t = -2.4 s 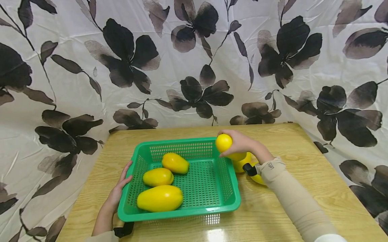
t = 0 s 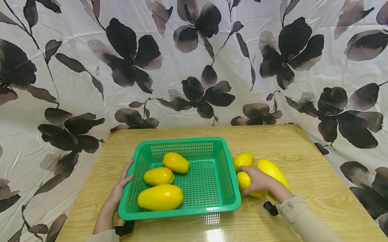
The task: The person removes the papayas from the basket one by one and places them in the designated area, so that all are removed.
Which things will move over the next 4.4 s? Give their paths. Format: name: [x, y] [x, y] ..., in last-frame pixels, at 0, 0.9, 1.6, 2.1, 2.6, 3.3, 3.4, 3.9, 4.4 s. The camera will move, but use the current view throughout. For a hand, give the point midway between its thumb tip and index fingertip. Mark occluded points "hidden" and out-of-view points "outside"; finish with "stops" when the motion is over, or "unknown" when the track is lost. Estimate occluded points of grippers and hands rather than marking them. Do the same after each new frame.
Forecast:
right hand: [233, 183] [232, 187] [232, 186] [235, 176] [230, 157] [206, 146] [203, 146] [186, 148] [170, 162]

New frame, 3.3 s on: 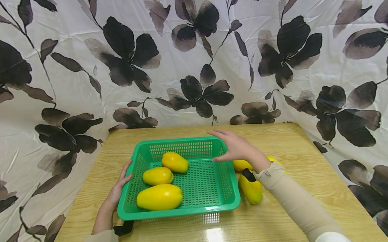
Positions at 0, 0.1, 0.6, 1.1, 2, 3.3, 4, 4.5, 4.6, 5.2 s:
yellow papaya: [175, 163] [175, 163] [175, 163] [175, 163] [174, 162] [178, 167] [180, 167] [183, 163] [183, 162] [187, 155]
right hand: [205, 146] [202, 145] [184, 148] [169, 162] [166, 167] [167, 171] [168, 170] [172, 166] [171, 165] [174, 158]

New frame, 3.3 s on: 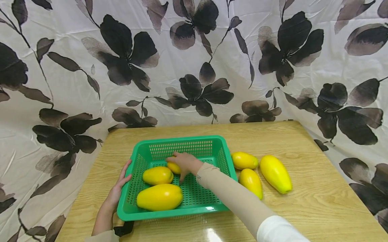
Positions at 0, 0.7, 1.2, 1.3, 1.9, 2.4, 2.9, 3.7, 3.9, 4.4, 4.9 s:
yellow papaya: [178, 166] [180, 166] [183, 162] [183, 161] [186, 155] [195, 151] [207, 150] [232, 154] [238, 156] [252, 160] [265, 172]
right hand: [167, 171] [168, 170] [171, 166] [171, 165] [173, 158] [181, 154] [192, 152] [217, 154] [222, 156] [236, 160] [248, 170]

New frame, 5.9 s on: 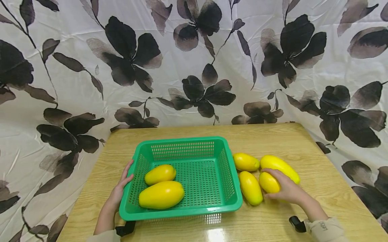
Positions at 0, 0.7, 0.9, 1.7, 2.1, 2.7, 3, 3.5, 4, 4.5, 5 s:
yellow papaya: [273, 184] [271, 185] [271, 185] [272, 180] [271, 179] [272, 173] stops
large yellow papaya: [281, 169] [282, 168] [282, 168] [287, 163] stops
right hand: [256, 181] [254, 182] [255, 182] [256, 176] [257, 174] [256, 161] [235, 149] [211, 142] [196, 141] [179, 143] [163, 152]

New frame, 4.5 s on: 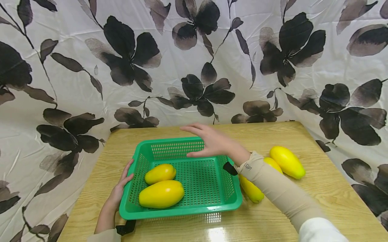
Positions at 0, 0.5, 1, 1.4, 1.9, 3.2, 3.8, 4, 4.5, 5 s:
yellow papaya: [160, 174] [160, 174] [160, 174] [160, 174] [160, 174] [159, 176] [159, 176] [159, 176] [160, 173] [163, 164]
right hand: [178, 142] [163, 151] [156, 164] [152, 167] [145, 172] [143, 176] [145, 176] [145, 177] [147, 174] [150, 165]

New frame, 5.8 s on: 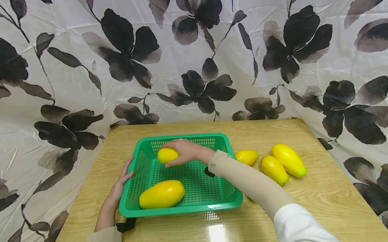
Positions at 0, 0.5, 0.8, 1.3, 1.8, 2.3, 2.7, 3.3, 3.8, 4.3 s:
yellow papaya: [172, 155] [182, 152] [190, 150] [206, 150] [219, 150] [234, 150] [248, 153] [263, 163] [270, 175] [274, 181]
right hand: [158, 157] [168, 153] [176, 151] [191, 150] [203, 149] [219, 149] [232, 150] [248, 158] [255, 169] [260, 174]

